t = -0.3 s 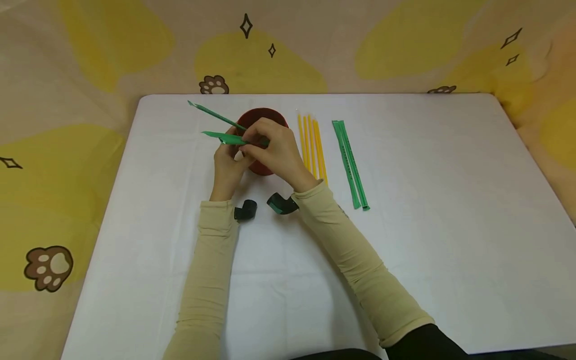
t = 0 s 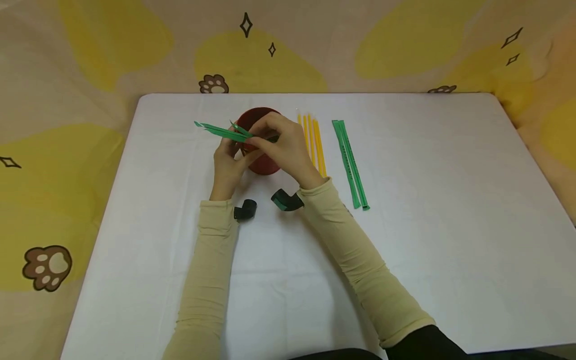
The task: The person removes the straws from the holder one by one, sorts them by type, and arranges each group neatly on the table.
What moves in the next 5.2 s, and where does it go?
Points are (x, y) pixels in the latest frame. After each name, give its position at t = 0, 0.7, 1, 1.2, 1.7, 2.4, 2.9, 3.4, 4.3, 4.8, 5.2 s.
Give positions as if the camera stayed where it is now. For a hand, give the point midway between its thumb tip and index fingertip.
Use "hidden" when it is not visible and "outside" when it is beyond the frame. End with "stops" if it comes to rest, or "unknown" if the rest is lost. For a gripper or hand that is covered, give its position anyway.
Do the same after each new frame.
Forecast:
green wrapped straw: (247, 133) (267, 117) (280, 107) (293, 102) (316, 98) (335, 95) (342, 96) (356, 103) (381, 141) (383, 153) (379, 154)
right hand: (246, 138) (264, 125) (275, 116) (286, 109) (312, 98) (335, 91) (342, 92) (354, 97) (381, 127) (381, 135) (375, 136)

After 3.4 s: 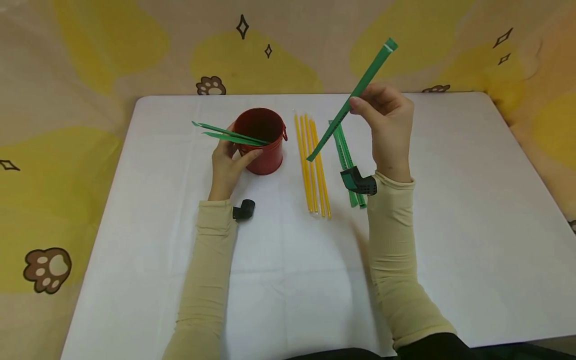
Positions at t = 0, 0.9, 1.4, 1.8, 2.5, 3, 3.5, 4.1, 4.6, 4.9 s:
green wrapped straw: (351, 102) (378, 140) (379, 151) (376, 153) (367, 158) (364, 161) (358, 165) stops
right hand: (350, 96) (377, 125) (377, 134) (371, 135) (362, 139) (356, 143) (352, 145) (355, 143) (356, 139) (348, 135)

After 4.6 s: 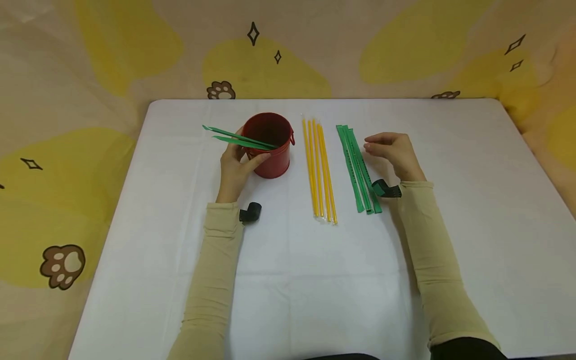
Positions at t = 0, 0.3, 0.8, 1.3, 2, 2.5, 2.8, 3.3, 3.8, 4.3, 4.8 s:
green wrapped straw: (245, 144) (245, 144) (245, 144) (245, 144) (245, 144) (245, 144) (240, 141) (236, 138) (236, 136) (238, 135) (246, 131)
right hand: (363, 144) (355, 139) (330, 140) (298, 142) (263, 145) (246, 146) (239, 147) (236, 142) (233, 142) (235, 142) (243, 141)

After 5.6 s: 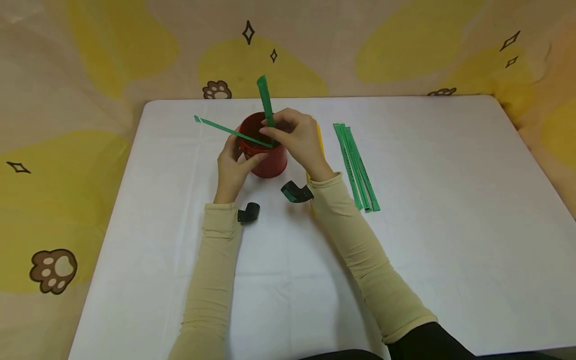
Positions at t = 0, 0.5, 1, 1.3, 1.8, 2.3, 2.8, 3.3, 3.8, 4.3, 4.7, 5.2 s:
green wrapped straw: (268, 111) (289, 101) (310, 96) (321, 94) (342, 92) (376, 96) (397, 110) (400, 134) (392, 152) (384, 154) (378, 159) (375, 165)
right hand: (260, 127) (274, 114) (290, 105) (301, 99) (321, 95) (355, 99) (378, 115) (386, 131) (381, 144) (371, 146) (366, 149) (363, 154)

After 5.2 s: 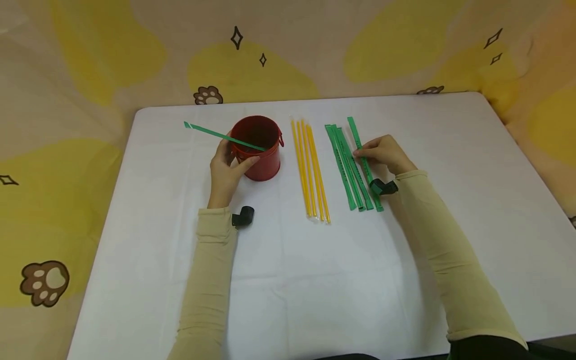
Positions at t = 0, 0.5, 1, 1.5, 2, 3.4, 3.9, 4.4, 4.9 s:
right hand: (354, 154) (354, 156) (355, 157) (356, 159) (358, 158) (283, 141) (240, 144) (227, 137) (224, 144)

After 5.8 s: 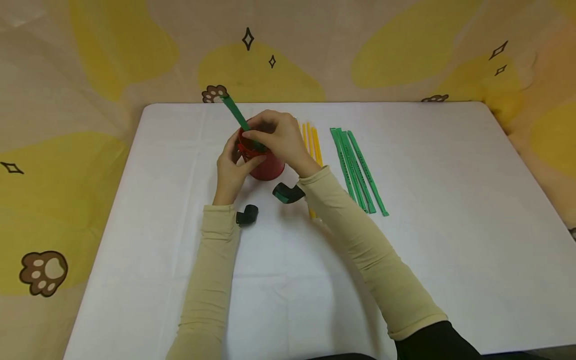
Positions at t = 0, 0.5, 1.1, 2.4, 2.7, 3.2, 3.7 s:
green wrapped straw: (244, 124) (258, 109) (284, 95) (323, 92) (337, 101) (361, 113) (380, 136)
right hand: (241, 130) (253, 117) (277, 103) (316, 96) (330, 103) (355, 113) (375, 131)

